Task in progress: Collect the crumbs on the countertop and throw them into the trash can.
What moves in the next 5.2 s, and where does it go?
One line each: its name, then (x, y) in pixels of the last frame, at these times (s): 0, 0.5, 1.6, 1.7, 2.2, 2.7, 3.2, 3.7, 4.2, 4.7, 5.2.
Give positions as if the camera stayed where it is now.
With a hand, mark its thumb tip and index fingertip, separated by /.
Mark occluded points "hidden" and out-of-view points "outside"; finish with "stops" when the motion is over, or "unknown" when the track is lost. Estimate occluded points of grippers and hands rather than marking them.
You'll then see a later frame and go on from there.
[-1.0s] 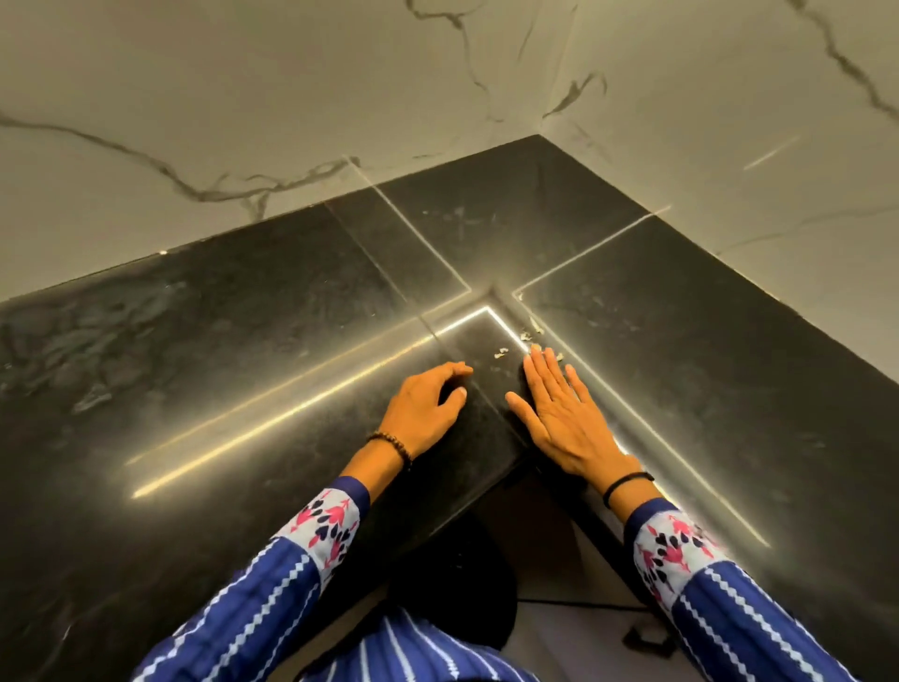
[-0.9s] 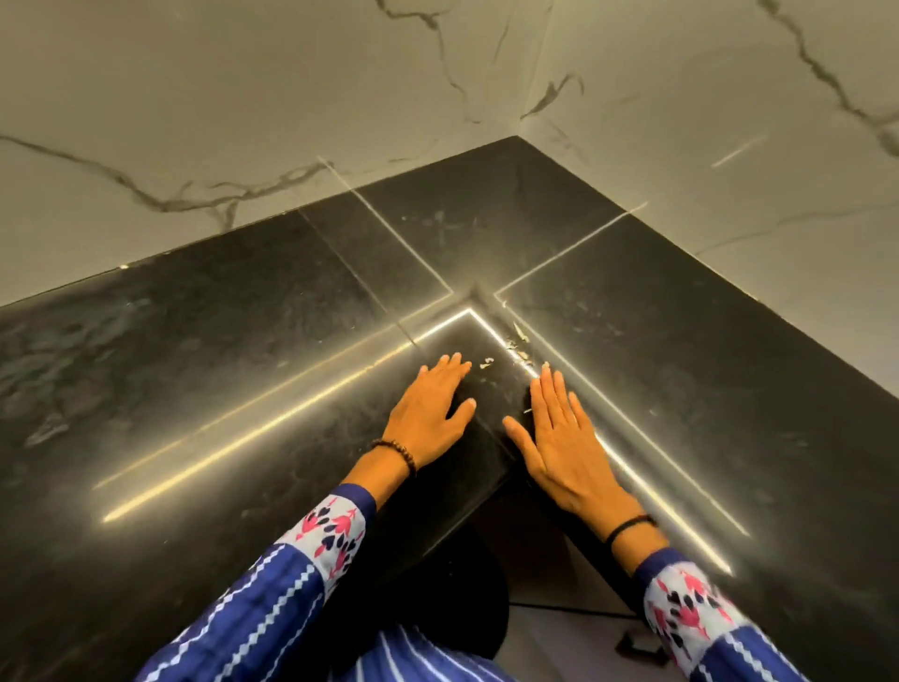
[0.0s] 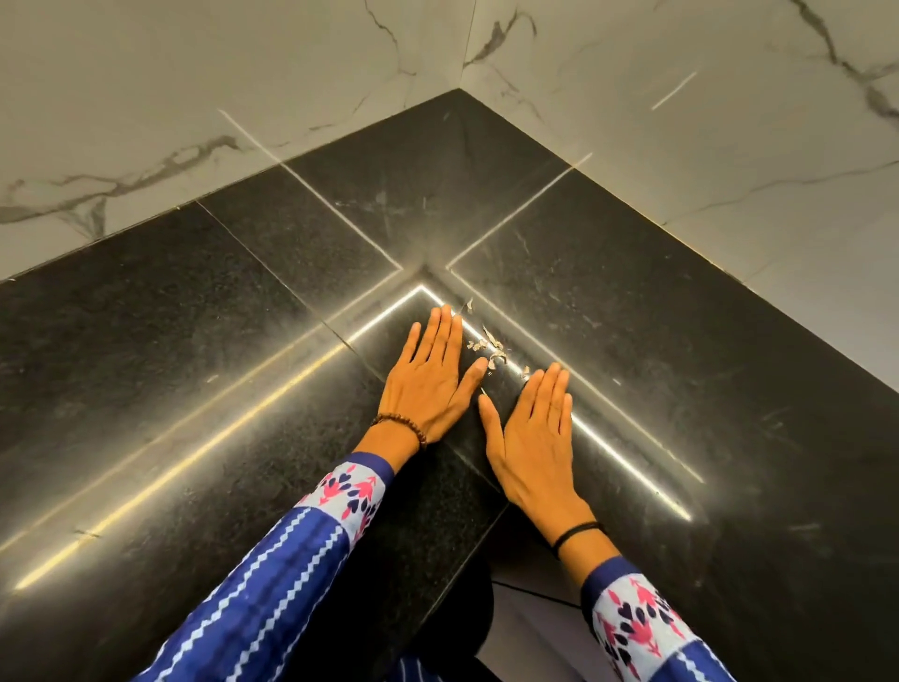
pile of pale crumbs: (490, 347) (469, 320) (470, 364) (469, 362) (464, 366) (486, 392) (510, 421) (553, 561) hidden hidden hidden
left hand: (477, 363)/(453, 315) (475, 313)/(452, 274) (453, 366)/(460, 327) (449, 364)/(460, 322) (452, 370)/(462, 330) (457, 389)/(475, 365) (462, 422)/(465, 412) (544, 623)/(571, 577) (474, 647)/(489, 617) (443, 616)/(448, 605) (463, 628)/(461, 619)
right hand: (488, 403)/(543, 372) (463, 331)/(479, 288) (454, 396)/(494, 347) (452, 386)/(487, 336) (489, 402)/(460, 356) (494, 418)/(481, 414) (526, 440)/(526, 426) (580, 597)/(577, 574) (516, 638)/(509, 638) (474, 610)/(472, 628) (472, 611)/(466, 613)

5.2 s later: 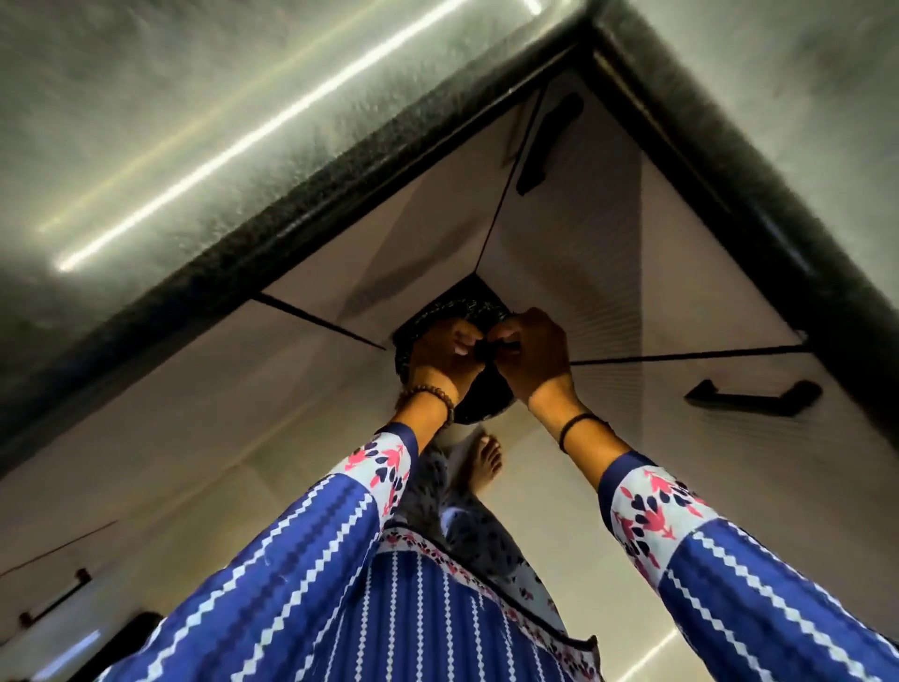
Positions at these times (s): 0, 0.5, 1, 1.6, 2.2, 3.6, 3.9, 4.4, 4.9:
left hand: (481, 357)/(481, 346) (515, 306)/(539, 287) outside outside outside outside (599, 207)/(639, 110) (487, 360)/(489, 339) (467, 356)/(467, 351)
right hand: (496, 342)/(488, 344) (548, 319)/(544, 299) outside outside outside outside (651, 61)/(618, 100) (516, 367)/(505, 370) (504, 366)/(499, 360)

